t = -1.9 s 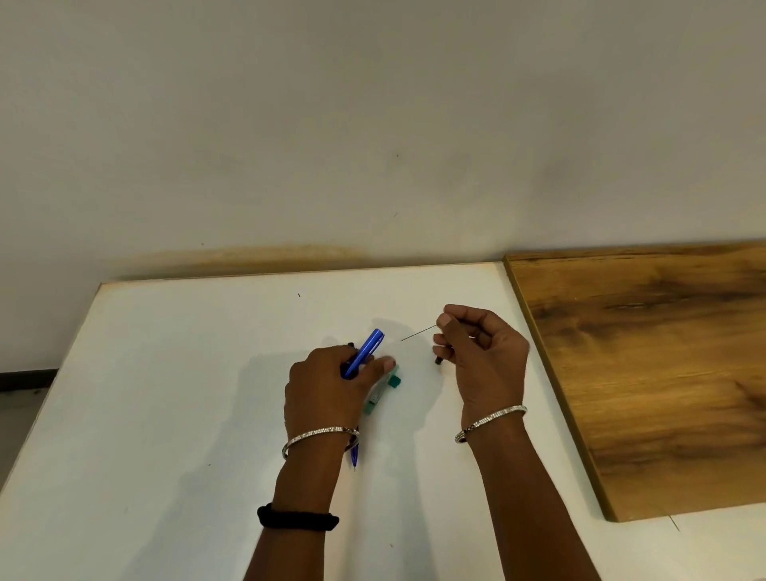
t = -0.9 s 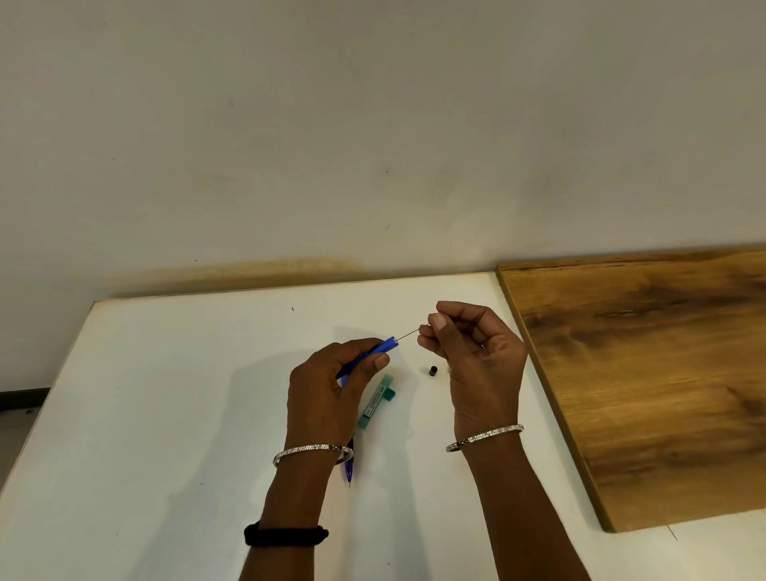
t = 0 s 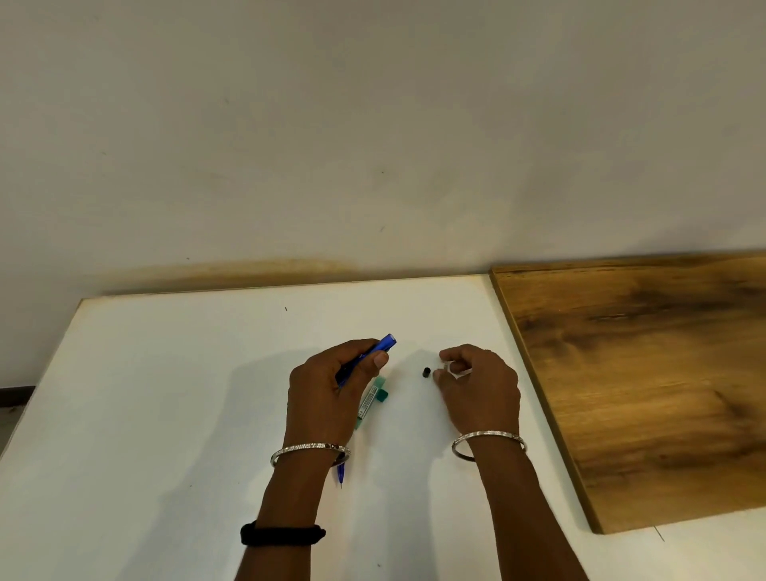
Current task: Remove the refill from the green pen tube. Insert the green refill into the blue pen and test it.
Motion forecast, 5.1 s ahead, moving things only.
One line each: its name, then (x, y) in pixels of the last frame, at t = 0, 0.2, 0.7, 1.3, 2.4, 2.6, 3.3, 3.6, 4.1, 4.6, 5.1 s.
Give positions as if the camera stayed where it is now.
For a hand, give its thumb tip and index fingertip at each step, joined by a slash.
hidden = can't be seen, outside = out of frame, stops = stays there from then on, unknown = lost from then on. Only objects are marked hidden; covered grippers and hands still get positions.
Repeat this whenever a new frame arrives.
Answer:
blue mechanical pencil: (353, 365) (354, 366) (353, 366) (355, 369) (358, 369) (360, 370) (362, 371) (362, 367) (442, 359) (478, 377) (483, 374)
small black pencil cap: (426, 373) (426, 373) (426, 373) hidden (428, 371) (420, 346) (397, 344) (395, 340) (488, 327) (537, 355) (545, 353)
tiny white eraser: (448, 368) (437, 360) (404, 336) (398, 340) (393, 342) (395, 342) hidden hidden hidden hidden hidden
left hand: (381, 352)/(377, 340) (381, 353)/(378, 341) (382, 352)/(376, 339) (382, 357)/(378, 344) (381, 356)/(380, 349) (386, 358)/(383, 345) (385, 361)/(383, 352) (385, 357)/(380, 348) (401, 382)/(402, 376) (408, 393)/(420, 389) (413, 394)/(423, 392)
right hand: (438, 368)/(444, 352) (447, 366)/(450, 357) (410, 337)/(411, 325) (403, 341)/(403, 328) (419, 369)/(427, 360) (422, 348)/(422, 338) (405, 350)/(399, 335) (398, 347)/(395, 330) (498, 316)/(473, 326) (520, 336)/(518, 345) (531, 332)/(521, 340)

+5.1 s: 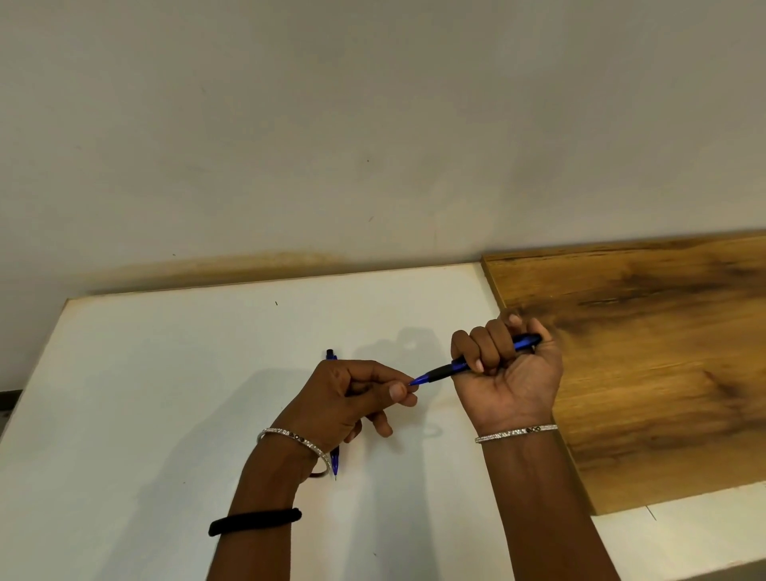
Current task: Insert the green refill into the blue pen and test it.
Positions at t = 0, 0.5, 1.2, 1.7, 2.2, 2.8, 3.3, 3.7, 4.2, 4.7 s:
blue mechanical pencil: (474, 362) (486, 358) (511, 359) (512, 359) (514, 358) (512, 358) (514, 360) (516, 359) (507, 347) (400, 340)
small black pencil cap: (536, 339) (552, 336) (583, 347) (580, 348) (586, 348) (581, 348) (585, 348) (584, 348) (571, 332) (442, 297)
left hand: (404, 384)/(414, 382) (405, 387)/(415, 384) (415, 381)/(433, 371) (418, 383)/(437, 370) (417, 383)/(436, 370) (417, 381)/(436, 368) (418, 382)/(437, 369) (419, 382)/(438, 370) (395, 360)/(412, 352) (372, 353)/(372, 352)
right hand: (521, 319)/(511, 327) (538, 315)/(524, 324) (568, 324)/(552, 335) (562, 327)/(555, 335) (576, 326)/(556, 337) (563, 327)/(555, 336) (566, 327)/(557, 334) (569, 326)/(560, 335) (581, 318)/(544, 319) (404, 311)/(411, 304)

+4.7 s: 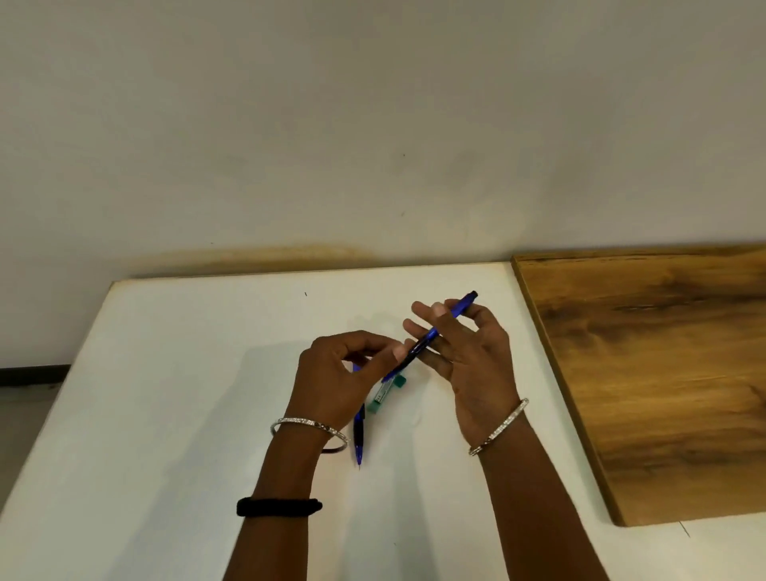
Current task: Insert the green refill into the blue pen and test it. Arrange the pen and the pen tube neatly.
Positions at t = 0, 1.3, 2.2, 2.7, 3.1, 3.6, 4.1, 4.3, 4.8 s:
blue mechanical pencil: (430, 335) (327, 400) (343, 403) stops
small black pencil cap: (473, 295) (338, 345) (354, 346) (347, 343) stops
left hand: (402, 347)/(401, 347) (353, 395)/(325, 381) (359, 376)/(335, 382) (356, 372)/(337, 387) (377, 384)/(355, 368) (375, 366)/(353, 379) (372, 365)/(348, 378) (373, 365)/(348, 376) (384, 352)/(360, 368)
right hand: (434, 307)/(440, 301) (381, 348)/(376, 346) (390, 361)/(403, 359) (397, 374)/(405, 357) (405, 378)/(401, 358) (407, 380)/(405, 362) (406, 381)/(407, 364) (406, 382)/(407, 364) (394, 385)/(407, 366)

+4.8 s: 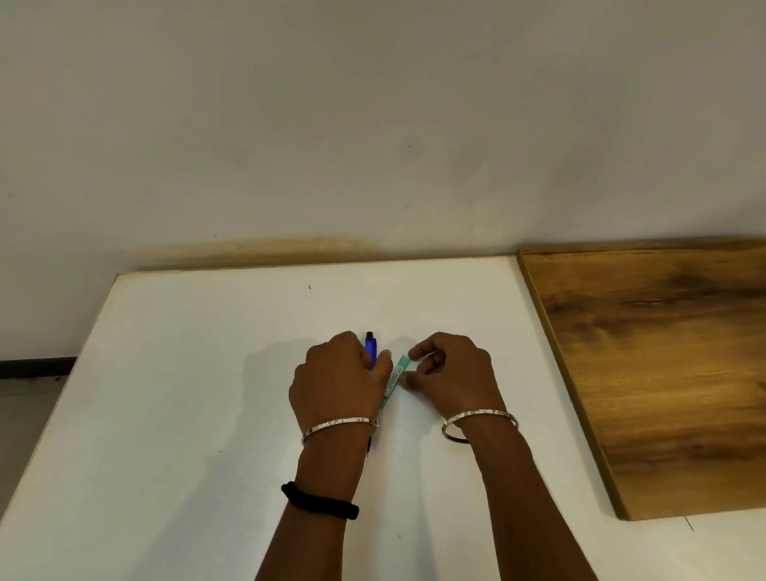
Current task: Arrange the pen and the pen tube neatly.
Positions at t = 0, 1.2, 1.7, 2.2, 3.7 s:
blue mechanical pencil: (371, 356) (371, 356) (371, 356) (371, 356) (368, 393)
green lead tube: (394, 379) (417, 351) (414, 350) (403, 346) hidden
small green tube cap: hidden (431, 339) (428, 344) (414, 340) hidden
left hand: (389, 345)/(364, 361) (424, 348)/(418, 348) (416, 349)/(417, 344) (408, 347)/(407, 338) (336, 340)/(332, 346)
right hand: (399, 378)/(411, 360) (436, 337)/(431, 331) (431, 340)/(428, 336) (418, 336)/(417, 325) (358, 363)/(375, 354)

